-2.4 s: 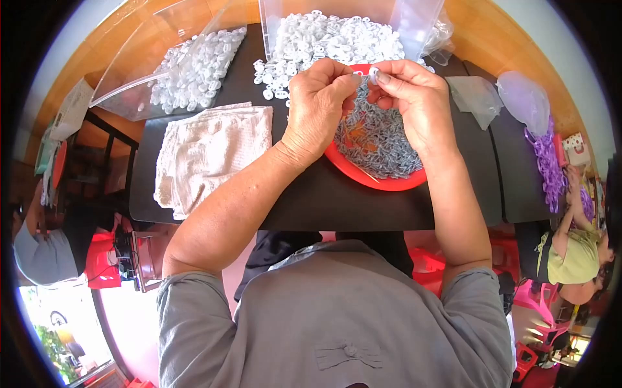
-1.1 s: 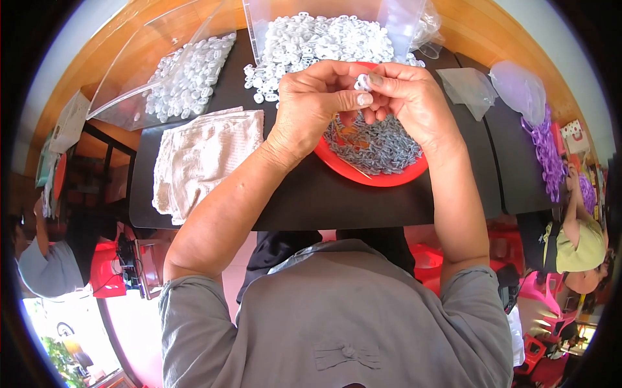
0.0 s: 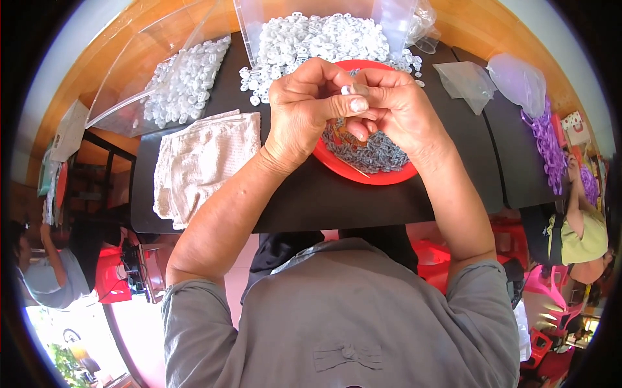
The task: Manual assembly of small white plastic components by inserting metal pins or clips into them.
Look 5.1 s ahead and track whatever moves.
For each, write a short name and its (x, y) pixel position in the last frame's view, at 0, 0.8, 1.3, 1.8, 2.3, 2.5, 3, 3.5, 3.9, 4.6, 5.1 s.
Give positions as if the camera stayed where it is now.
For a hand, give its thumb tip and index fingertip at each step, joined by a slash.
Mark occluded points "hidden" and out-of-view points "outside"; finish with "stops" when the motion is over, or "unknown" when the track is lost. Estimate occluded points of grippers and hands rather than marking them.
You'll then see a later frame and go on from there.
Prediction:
small bunch of grey metal pins: hidden hidden (355, 103) (357, 92) (363, 83) (360, 87) (358, 83) (357, 79) (358, 79) (355, 83) (356, 76)
left hand: (367, 98)/(355, 83) (257, 80)/(251, 71) (285, 116)/(274, 108) (296, 98)/(286, 98) (356, 76)/(361, 78) (350, 72)/(355, 75) (350, 76)/(353, 79) (348, 74)/(348, 77) stops
right hand: (359, 82)/(356, 102) (367, 110)/(374, 107) (358, 99)/(368, 98) (360, 89)/(358, 91) (373, 73)/(366, 71) (369, 74)/(363, 72) (366, 72)/(361, 71) (365, 72)/(361, 71) (366, 72)/(362, 71) (364, 70)/(358, 73) (365, 72)/(364, 65)

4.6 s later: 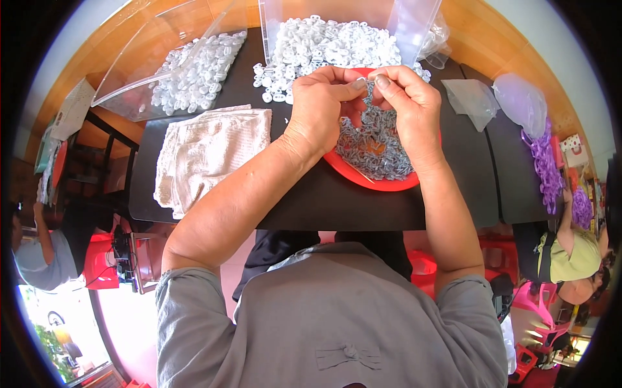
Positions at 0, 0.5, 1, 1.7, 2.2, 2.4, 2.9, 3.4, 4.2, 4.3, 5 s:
left hand: (362, 82)/(358, 82) (360, 83)/(358, 85) (357, 84)/(360, 85) (369, 86)/(366, 83) (364, 97)/(360, 96) (363, 99)/(359, 97) (363, 98)/(362, 99) (363, 93)/(361, 95) (362, 94)/(361, 98) (362, 93)/(361, 97) (364, 86)/(365, 96)
right hand: (379, 79)/(373, 81) (380, 81)/(379, 74) (384, 79)/(381, 83) (381, 82)/(376, 86) (378, 90)/(375, 95) (376, 96)/(376, 101) (375, 96)/(373, 93) (379, 91)/(376, 91) stops

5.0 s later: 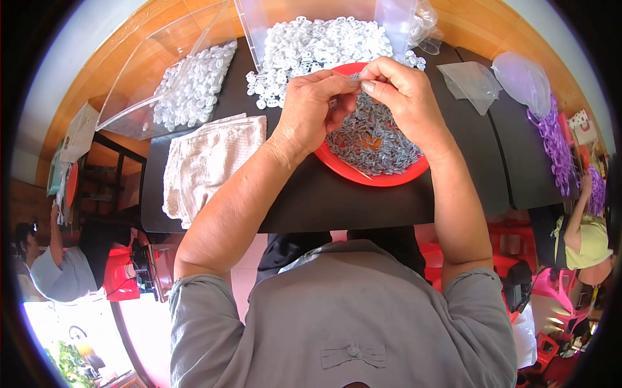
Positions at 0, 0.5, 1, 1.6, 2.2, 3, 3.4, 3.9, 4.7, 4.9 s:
white plastic base piece: hidden hidden hidden hidden hidden (355, 77) (364, 88) (359, 92) (351, 89) (340, 76)
left hand: (351, 82)/(353, 92) (342, 76)/(351, 86) (306, 52)/(346, 65) (298, 51)/(343, 62) (294, 48)/(348, 60) (352, 80)/(358, 86) (357, 86)/(360, 90) (349, 90)/(352, 93) (347, 89)/(348, 96) (335, 77)/(340, 82)
right hand: (367, 84)/(367, 85) (368, 83)/(368, 81) (351, 99)/(346, 95) (355, 96)/(348, 95) (352, 97)/(346, 93) (367, 85)/(367, 79) (373, 85)/(370, 76) (369, 85)/(369, 79) (368, 90)/(367, 84) (367, 93)/(364, 89)

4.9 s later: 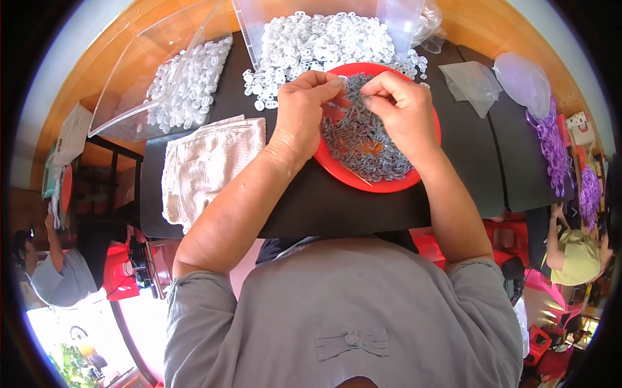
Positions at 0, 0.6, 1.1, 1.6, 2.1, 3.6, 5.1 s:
white plastic base piece: (342, 79) (338, 77) (336, 78) (334, 78) (336, 77) (358, 90) (363, 96)
left hand: (337, 79)/(342, 84) (331, 79)/(338, 82) (325, 78)/(339, 82) (328, 80)/(338, 85) (326, 78)/(339, 85) (357, 92)/(359, 97) (362, 100)/(361, 104)
right hand: (369, 97)/(367, 93) (343, 125)/(341, 126) (340, 127)/(336, 124) (340, 126)/(337, 120) (341, 124)/(333, 121) (372, 92)/(365, 83) (376, 95)/(369, 87)

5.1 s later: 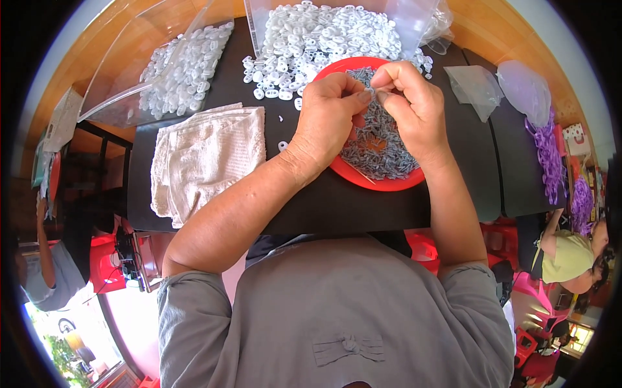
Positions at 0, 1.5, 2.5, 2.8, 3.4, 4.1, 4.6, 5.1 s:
white plastic base piece: (370, 91) (362, 85) (362, 94) hidden hidden hidden (362, 83) (354, 75)
white oval plastic cap: hidden hidden hidden hidden hidden (286, 63) (379, 42) (369, 70)
left hand: (368, 94)/(367, 99) (360, 87)/(361, 92) (364, 96)/(363, 102) (368, 101)/(370, 106) (382, 118)/(382, 119) (379, 118)/(385, 116) (366, 89)/(363, 94) (357, 80)/(356, 86)
right hand: (384, 91)/(379, 82) (376, 88)/(372, 72) (378, 91)/(371, 82) (375, 75)/(368, 63) (300, 61)/(291, 64) (293, 63)/(290, 60) (380, 44)/(373, 46) (377, 70)/(369, 70)

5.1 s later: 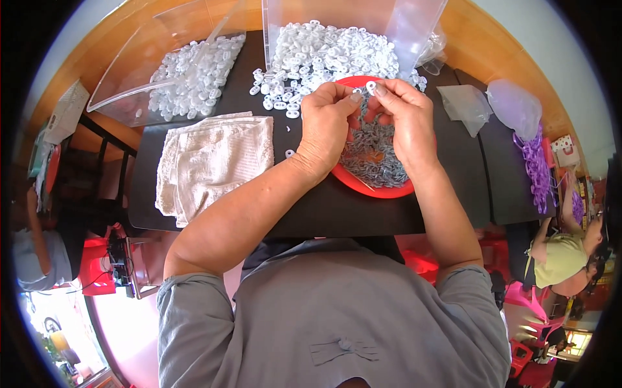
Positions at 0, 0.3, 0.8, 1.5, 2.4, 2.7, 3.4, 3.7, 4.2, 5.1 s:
white plastic base piece: (358, 91) (358, 91) (380, 101) (382, 110) (379, 115) (376, 118) hidden hidden hidden hidden
white oval plastic cap: (371, 87) (369, 90) (381, 98) (383, 108) (380, 113) (377, 117) hidden hidden hidden hidden
left hand: (360, 96)/(359, 102) (358, 95)/(357, 102) (382, 110)/(379, 95) (387, 122)/(388, 101) (389, 127)/(380, 114) (386, 127)/(374, 118) (190, 8)/(184, 2) (270, 51)/(265, 43) (282, 97)/(282, 90) (285, 89)/(280, 84)
right hand: (379, 87)/(371, 87) (375, 89)/(367, 91) (391, 95)/(382, 104) (391, 99)/(385, 115) (388, 105)/(381, 119) (385, 109)/(379, 125) (364, 129)/(364, 117) (370, 120)/(373, 117) (378, 114)/(381, 112) (375, 112)/(376, 109)

